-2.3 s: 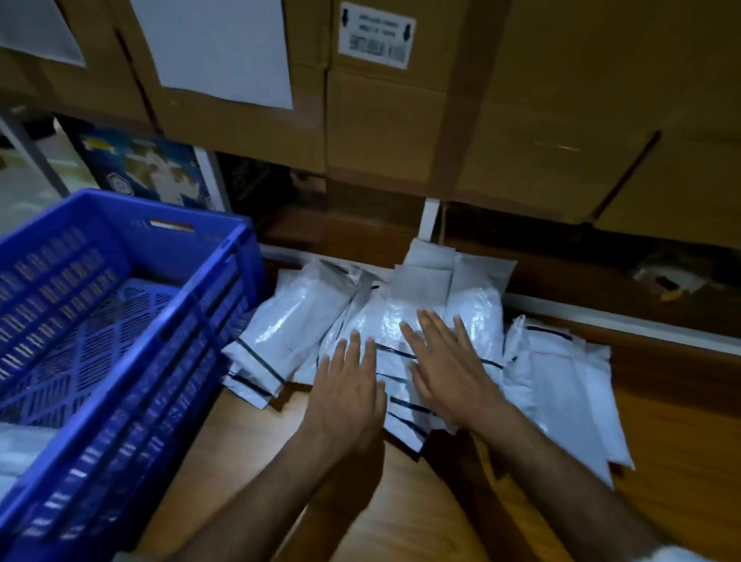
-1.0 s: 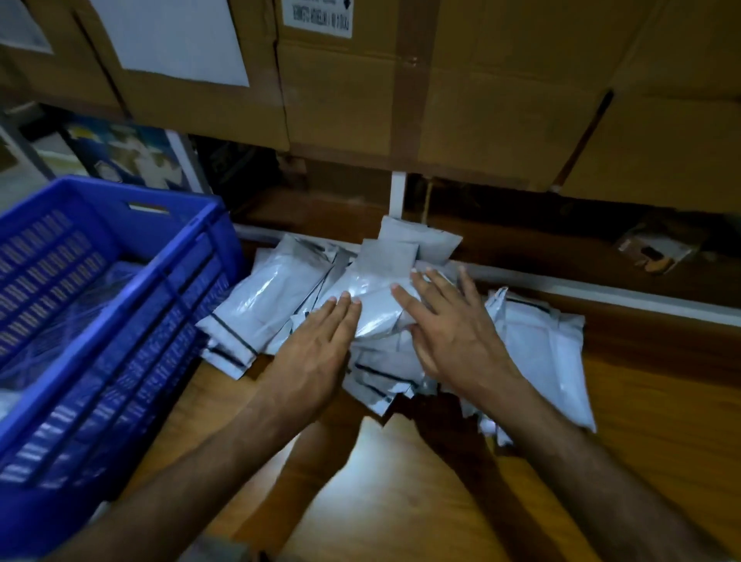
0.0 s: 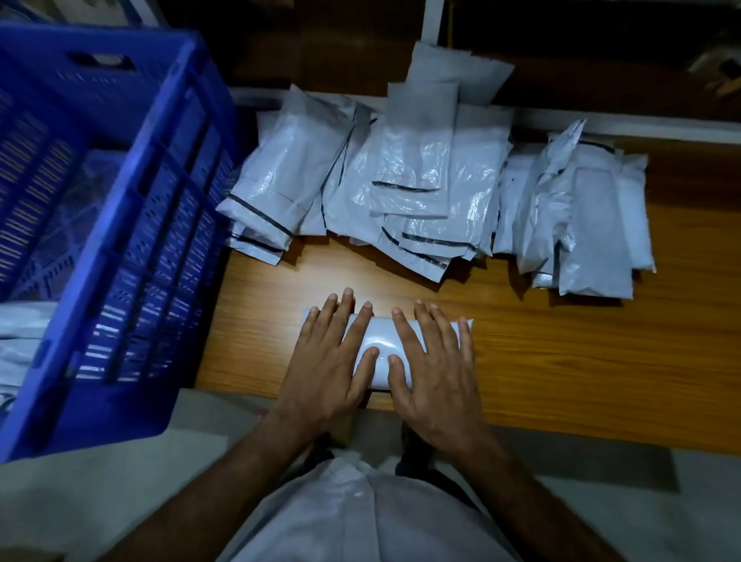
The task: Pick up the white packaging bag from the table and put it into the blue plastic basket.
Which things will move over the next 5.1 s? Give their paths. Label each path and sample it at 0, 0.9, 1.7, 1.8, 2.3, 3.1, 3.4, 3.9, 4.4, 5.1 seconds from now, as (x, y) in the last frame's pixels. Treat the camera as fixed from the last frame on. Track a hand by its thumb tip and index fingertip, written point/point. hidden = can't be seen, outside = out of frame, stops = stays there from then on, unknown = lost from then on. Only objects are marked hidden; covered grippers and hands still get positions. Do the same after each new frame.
white packaging bag: (384, 350) (394, 353) (382, 345) (379, 344) (377, 336) (369, 347) (378, 326) (379, 325) (387, 324) (380, 325)
left hand: (371, 349)/(364, 304) (399, 349)/(394, 303) (367, 333)/(364, 296) (360, 339)/(354, 301) (363, 332)/(357, 293) (344, 355)/(359, 270) (347, 328)/(345, 286) (350, 330)/(349, 291) (391, 339)/(390, 294) (366, 333)/(362, 287)
right hand: (397, 357)/(403, 311) (425, 352)/(439, 305) (402, 350)/(408, 307) (392, 352)/(399, 308) (391, 345)/(399, 302) (409, 364)/(408, 298) (382, 339)/(387, 295) (377, 344)/(384, 299) (422, 336)/(437, 294) (391, 342)/(397, 299)

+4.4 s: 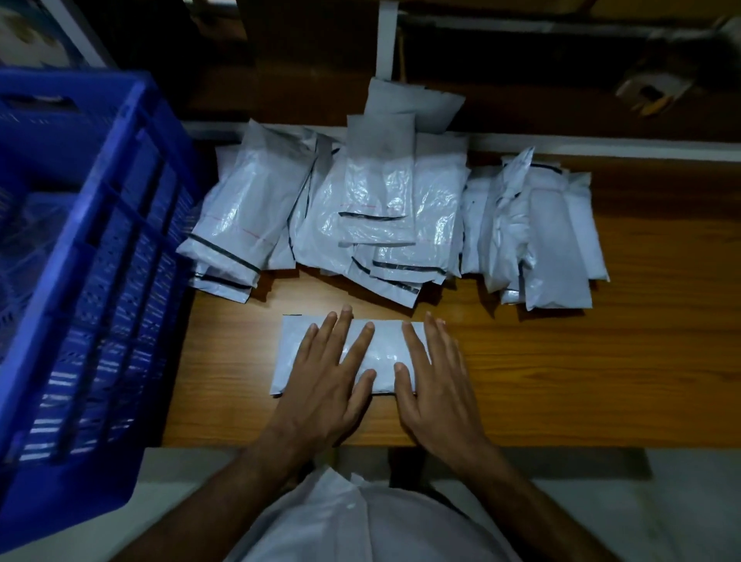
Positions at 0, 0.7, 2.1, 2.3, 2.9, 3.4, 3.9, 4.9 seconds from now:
white packaging bag: (365, 355) (358, 356) (156, 264) outside outside outside outside outside
left hand: (370, 370)/(365, 324) (344, 366)/(336, 319) (39, 348)/(71, 224) outside outside outside outside (411, 211)/(370, 177)
right hand: (401, 364)/(411, 319) (370, 372)/(372, 328) (236, 322)/(176, 223) outside (17, 405)/(26, 324) (2, 401)/(39, 340) outside (420, 182)/(396, 150)

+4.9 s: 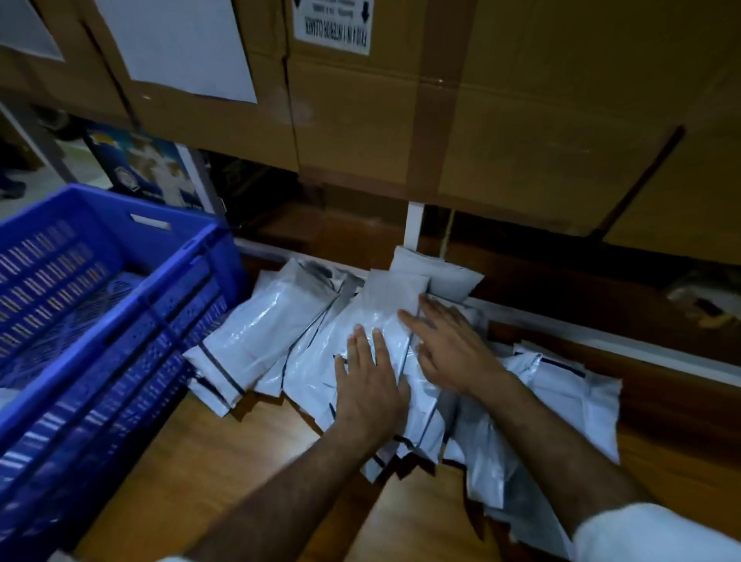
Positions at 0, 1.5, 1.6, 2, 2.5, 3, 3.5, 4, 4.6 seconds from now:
white packaging bag: (396, 330) (310, 529) (309, 528) (334, 536) (325, 532) (315, 527) (332, 521) (296, 547) outside
left hand: (403, 374)/(373, 330) (281, 527)/(299, 467) (282, 524)/(299, 467) (318, 540)/(338, 483) (301, 523)/(319, 466) outside/(302, 481) outside/(303, 502) (220, 558)/(280, 498) (261, 527)/(279, 469)
right hand: (419, 347)/(406, 310) (309, 542)/(328, 483) (310, 539)/(330, 480) (359, 545)/(388, 494) (338, 541)/(362, 490) (323, 537)/(345, 482) outside/(347, 510) outside/(323, 502) (292, 545)/(313, 486)

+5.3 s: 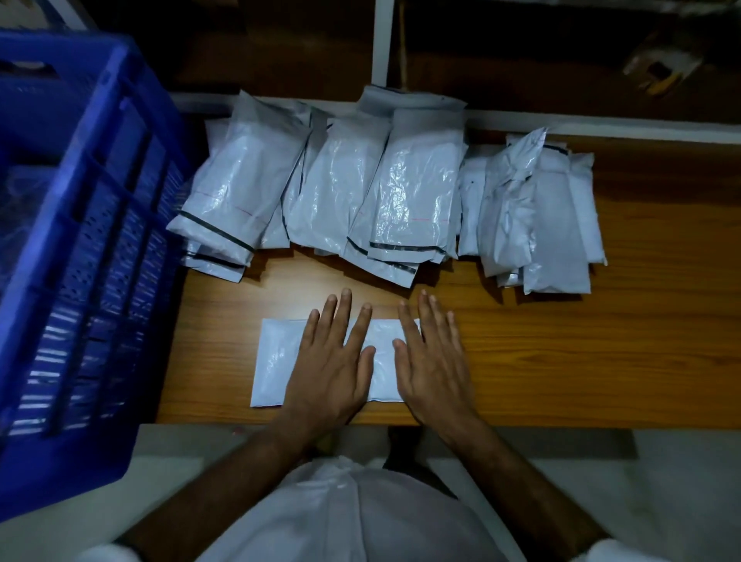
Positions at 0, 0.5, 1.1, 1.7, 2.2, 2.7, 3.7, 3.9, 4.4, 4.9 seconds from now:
white packaging bag: (353, 362) (337, 360) (349, 353) (305, 278) outside outside outside stops
white packaging bag: (417, 189) (417, 189) (417, 189) (417, 189) (417, 189) (417, 189) (417, 189) (417, 189) (417, 189) (422, 167)
left hand: (366, 347)/(360, 305) (324, 350)/(318, 304) (323, 366)/(327, 324) (233, 325)/(264, 246) outside outside outside outside (415, 239)/(384, 186) (427, 217)/(402, 186)
right hand: (401, 341)/(408, 302) (352, 349)/(358, 305) (363, 393)/(362, 329) (368, 317)/(328, 243) (18, 287)/outside (22, 348)/(33, 279) outside (60, 261)/(39, 174) (449, 213)/(423, 162) (459, 181)/(432, 143)

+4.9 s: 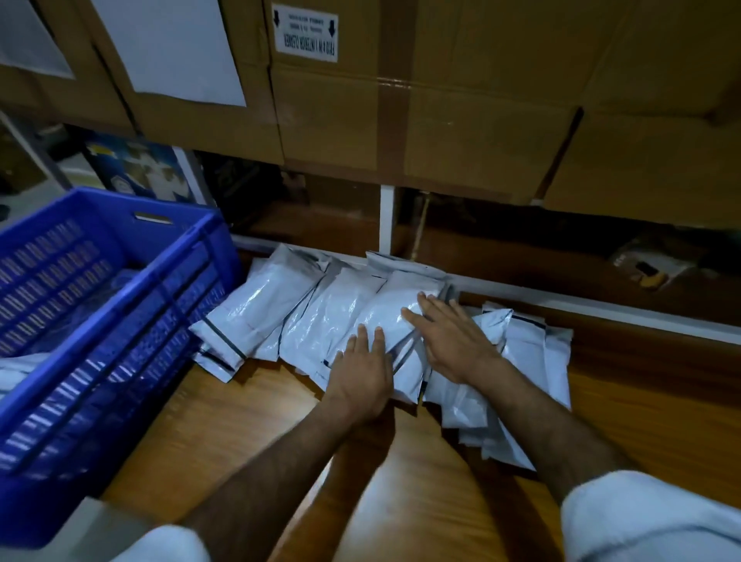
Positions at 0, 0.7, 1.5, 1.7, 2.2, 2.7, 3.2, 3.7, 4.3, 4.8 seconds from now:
white packaging bag: (396, 315) (314, 466) (305, 478) (303, 478) (303, 479) (298, 476) (306, 474) (308, 468) (288, 481) (292, 477)
left hand: (388, 357)/(376, 328) (241, 498)/(282, 444) (302, 476)/(312, 428) (301, 472)/(309, 424) (334, 472)/(347, 429) (280, 464)/(284, 413) (272, 492)/(294, 443) (217, 528)/(277, 434) (254, 485)/(272, 413) (265, 469)/(274, 420)
right hand: (424, 332)/(404, 298) (348, 528)/(330, 464) (326, 486)/(341, 438) (328, 485)/(343, 438) (358, 485)/(375, 443) (315, 475)/(336, 429) (299, 521)/(329, 450) (330, 533)/(329, 440) (318, 495)/(323, 429) (291, 480)/(309, 434)

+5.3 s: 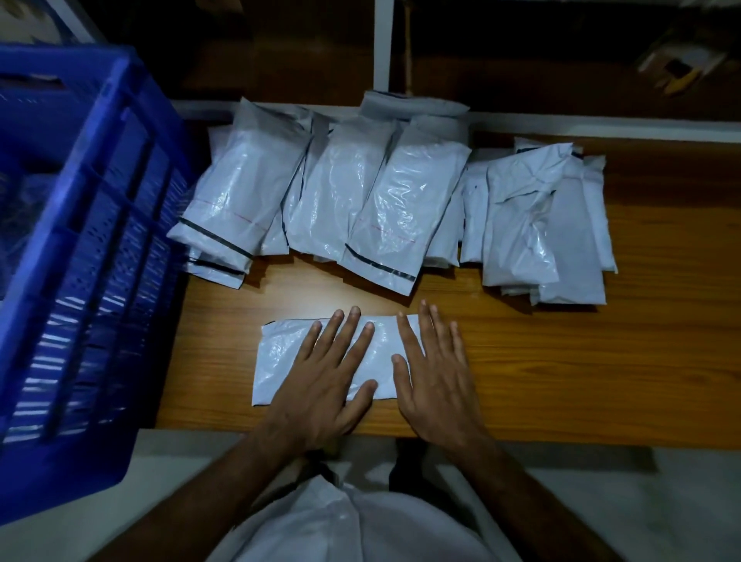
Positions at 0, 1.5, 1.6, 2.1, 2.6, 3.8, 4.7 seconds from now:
white packaging bag: (347, 359) (12, 236) outside (13, 306) outside outside outside
left hand: (374, 380)/(367, 323) outside outside outside outside (268, 259)/(250, 217) (365, 270)/(382, 224)
right hand: (399, 355)/(407, 312) (111, 275)/(37, 197) (5, 267)/outside (47, 326)/(57, 273) outside/(28, 307) (349, 237)/(331, 184) (434, 234)/(407, 188)

